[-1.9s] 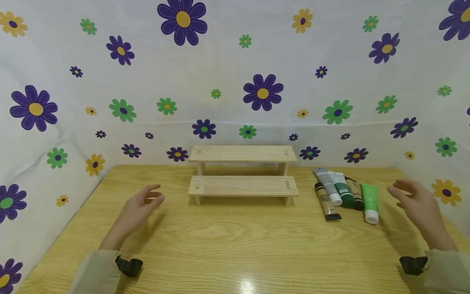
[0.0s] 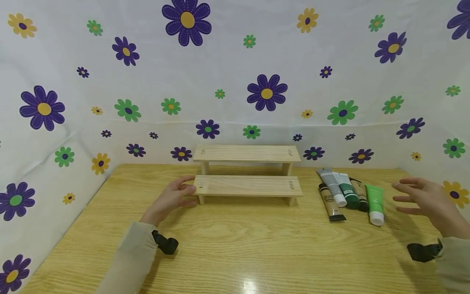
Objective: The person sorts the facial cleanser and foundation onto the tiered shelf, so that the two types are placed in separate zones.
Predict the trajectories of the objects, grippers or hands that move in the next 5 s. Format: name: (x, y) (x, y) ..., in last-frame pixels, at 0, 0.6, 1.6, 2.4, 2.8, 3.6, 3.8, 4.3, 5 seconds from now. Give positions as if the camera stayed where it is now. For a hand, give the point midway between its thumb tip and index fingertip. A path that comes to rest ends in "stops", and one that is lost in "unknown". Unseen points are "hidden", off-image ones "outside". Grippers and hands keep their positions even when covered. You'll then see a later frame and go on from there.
light green tube with white cap: (375, 204) (375, 204) (375, 204) (379, 201) (381, 200) (380, 168) (376, 160) (359, 150) (337, 145)
right hand: (394, 180) (392, 184) (386, 189) unknown

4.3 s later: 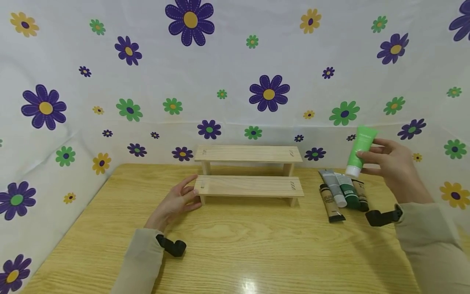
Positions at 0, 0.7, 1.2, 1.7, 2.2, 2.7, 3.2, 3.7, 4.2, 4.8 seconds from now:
light green tube with white cap: (361, 150) (338, 145) (320, 142) (305, 134) (296, 130) (289, 130) (277, 127) (266, 128) (255, 130) (241, 131)
right hand: (361, 145) (339, 141) (321, 137) (308, 131) (297, 131) (288, 132) (277, 130) (265, 130) (253, 132) (240, 133)

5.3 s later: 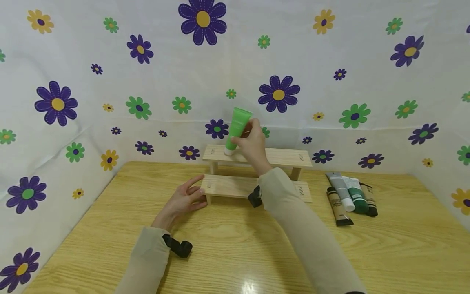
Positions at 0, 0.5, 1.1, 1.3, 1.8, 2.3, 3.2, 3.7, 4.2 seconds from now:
right hand: (238, 132) (230, 134) (242, 139) (248, 141) (264, 144) (283, 145) (313, 153) (331, 156) (341, 164)

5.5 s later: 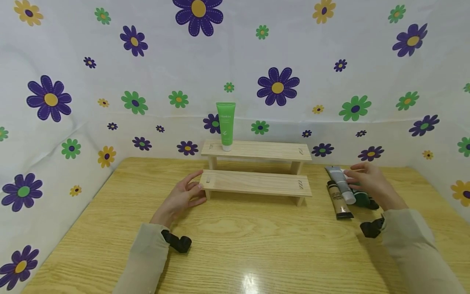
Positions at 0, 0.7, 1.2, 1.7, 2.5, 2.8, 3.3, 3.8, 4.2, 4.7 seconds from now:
gray tube with white cap: (341, 184) (334, 183) (331, 183) (335, 177) (342, 168) (343, 164) (342, 162) (338, 157) (334, 156) (329, 153)
right hand: (346, 168) (341, 173) (334, 178) unknown

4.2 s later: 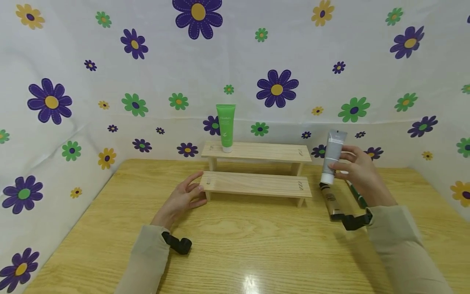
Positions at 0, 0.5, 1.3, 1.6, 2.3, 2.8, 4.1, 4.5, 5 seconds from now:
gray tube with white cap: (333, 157) (327, 154) (319, 145) (314, 141) (304, 134) (294, 132) (271, 129) (263, 129) (254, 129)
right hand: (332, 154) (325, 152) (317, 144) (313, 140) (304, 134) (294, 134) (272, 132) (264, 131) (257, 131)

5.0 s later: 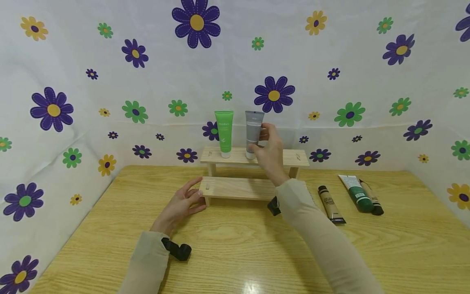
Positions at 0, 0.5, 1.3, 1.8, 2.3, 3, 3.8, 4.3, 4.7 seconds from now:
right hand: (255, 136) (254, 136) (259, 138) (276, 140) (292, 143) (313, 143) (332, 151) (340, 157) (346, 161)

